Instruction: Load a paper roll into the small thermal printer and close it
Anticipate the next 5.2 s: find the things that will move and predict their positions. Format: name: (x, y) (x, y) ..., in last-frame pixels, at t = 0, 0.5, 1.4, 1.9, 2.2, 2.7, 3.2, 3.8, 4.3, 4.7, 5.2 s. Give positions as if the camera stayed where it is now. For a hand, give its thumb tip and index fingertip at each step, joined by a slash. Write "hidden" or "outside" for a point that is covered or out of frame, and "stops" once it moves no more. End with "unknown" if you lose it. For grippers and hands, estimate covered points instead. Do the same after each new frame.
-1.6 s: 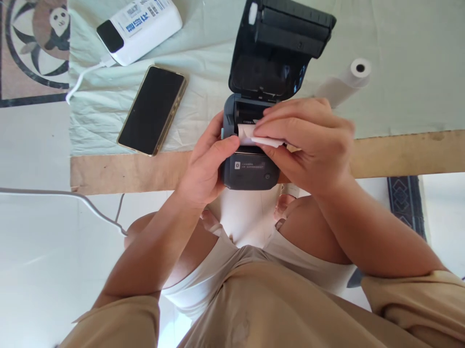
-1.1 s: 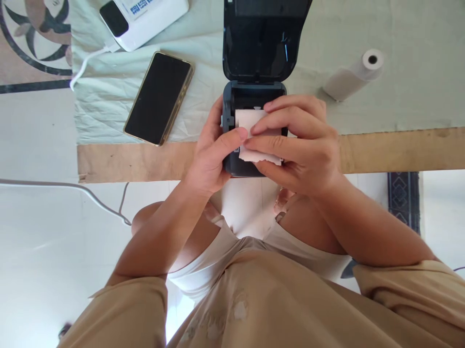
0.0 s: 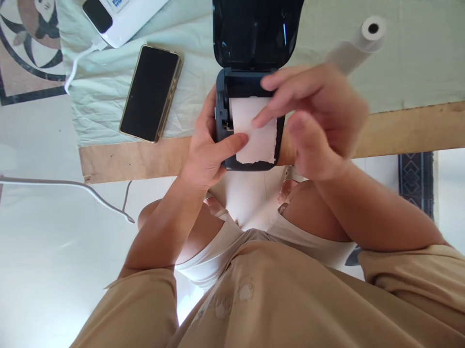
small black thermal printer: (249, 116) (255, 117) (252, 120) (251, 117) (252, 114) (261, 119) (243, 111) (240, 115) (243, 113) (248, 116) (248, 113)
paper roll with wide black core: (254, 115) (259, 117) hidden hidden hidden (266, 118) (365, 43) (294, 75) stops
paper roll with narrow core: (355, 48) (355, 48) (355, 48) (355, 48) (355, 48) (355, 48) (355, 48) (355, 48) (350, 49) (319, 60) (232, 89)
left hand: (250, 138)/(236, 86) (255, 142)/(240, 87) (244, 114)/(243, 107) (216, 97)/(240, 105) (220, 97)/(240, 105) (243, 106)/(255, 100) (209, 94)/(233, 96) (205, 96)/(229, 99) (208, 98)/(233, 99) (226, 104)/(236, 93) (233, 108)/(226, 82)
right hand: (297, 112)/(270, 113) (303, 67)/outside (264, 133)/(262, 75) (261, 137)/(263, 82) (267, 120)/(291, 72) (272, 123)/(267, 107) (369, 34)/(346, 32) (304, 81)/(325, 32) (337, 67)/(352, 37) unknown

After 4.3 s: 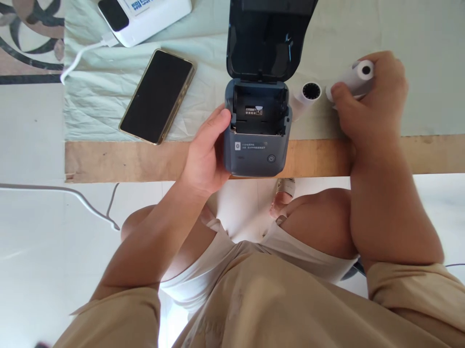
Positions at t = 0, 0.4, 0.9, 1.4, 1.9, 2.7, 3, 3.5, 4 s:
small black thermal printer: (257, 126) (262, 128) (262, 126) (263, 128) (265, 131) (262, 133) (260, 134) (260, 130) (268, 132)
paper roll with narrow core: (352, 82) (328, 91) (273, 111) (267, 127) (268, 131) hidden hidden hidden hidden
left hand: (226, 108)/(250, 111) (245, 115)/(252, 106) (251, 120)/(242, 96) (262, 139)/(249, 98) (261, 150)/(246, 95) (249, 140)/(245, 102) (251, 127)/(253, 118) (226, 107)/(246, 117) (234, 106)/(257, 121)

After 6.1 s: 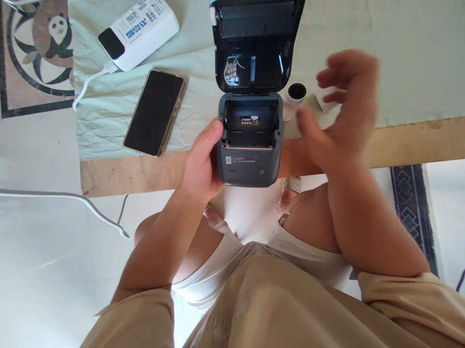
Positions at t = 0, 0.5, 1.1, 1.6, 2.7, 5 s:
paper roll with wide black core: (294, 99) (286, 110) (275, 127) (266, 126) (260, 142) hidden
left hand: (213, 116)/(245, 120) (219, 121)/(241, 127) (237, 122)/(249, 123) (240, 121)/(252, 123) (258, 153)/(246, 118) unknown

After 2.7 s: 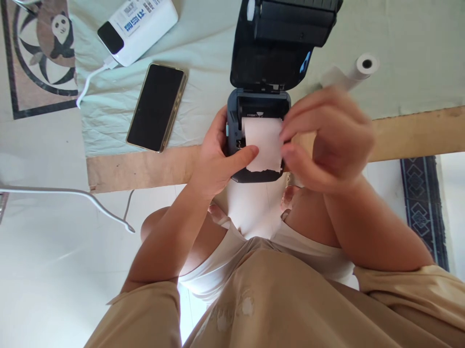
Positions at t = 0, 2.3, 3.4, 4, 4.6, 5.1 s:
small black thermal printer: (258, 130) (256, 131) (256, 125) (247, 121) (250, 121) (257, 121)
paper roll with wide black core: (262, 133) hidden (377, 79) (306, 99) stops
paper roll with narrow core: (352, 76) (352, 76) (352, 76) (352, 76) (361, 69) hidden
right hand: (282, 149)/(282, 141) (265, 155)/(272, 73) (370, 80)/(334, 56) (297, 114)/(311, 78) (342, 91)/(375, 42) (324, 116)/(394, 4)

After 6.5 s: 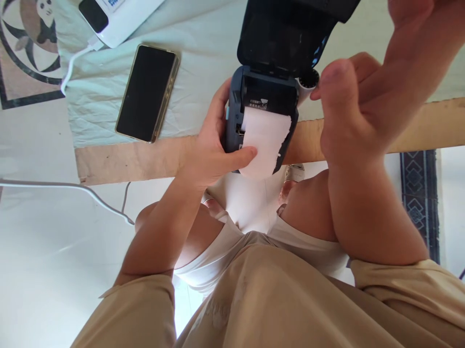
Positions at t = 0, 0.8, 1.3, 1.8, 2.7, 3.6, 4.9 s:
small black thermal printer: (262, 116) (257, 117) (260, 118) (261, 116) (269, 124) (246, 112) (256, 113)
paper roll with narrow core: (266, 126) hidden hidden hidden (269, 123) (363, 49) hidden
left hand: (258, 145)/(241, 77) (236, 111)/(244, 91) (250, 118)/(260, 92) (219, 90)/(244, 112) (246, 104)/(262, 114) (210, 90)/(240, 101) (239, 102)/(242, 91)
right hand: (323, 66)/outside (266, 137)/(273, 99) (267, 140)/(272, 94) (278, 131)/(279, 82) (271, 132)/(262, 104) (336, 74)/(357, 41) unknown

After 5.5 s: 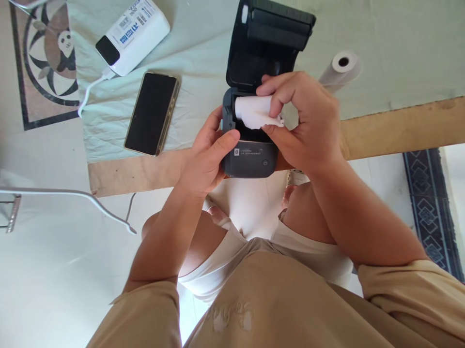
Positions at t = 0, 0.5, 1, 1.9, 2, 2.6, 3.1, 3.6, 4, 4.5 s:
small black thermal printer: (251, 130) (250, 130) (249, 128) (253, 129) (254, 131) (250, 132) (249, 129) (252, 126) (257, 131) (256, 138)
paper roll with wide black core: (258, 110) (251, 121) (245, 130) hidden hidden hidden hidden hidden (262, 131) (258, 138)
left hand: (238, 127)/(236, 108) (237, 129)/(236, 108) (247, 139)/(235, 107) (245, 155)/(230, 97) (235, 143)/(233, 104) (239, 130)/(240, 116) (213, 108)/(238, 119) (218, 110)/(244, 112) (239, 120)/(248, 105) (239, 125)/(242, 107)
right hand: (270, 122)/(276, 123) (268, 119)/(274, 125) (266, 164)/(269, 157) unknown

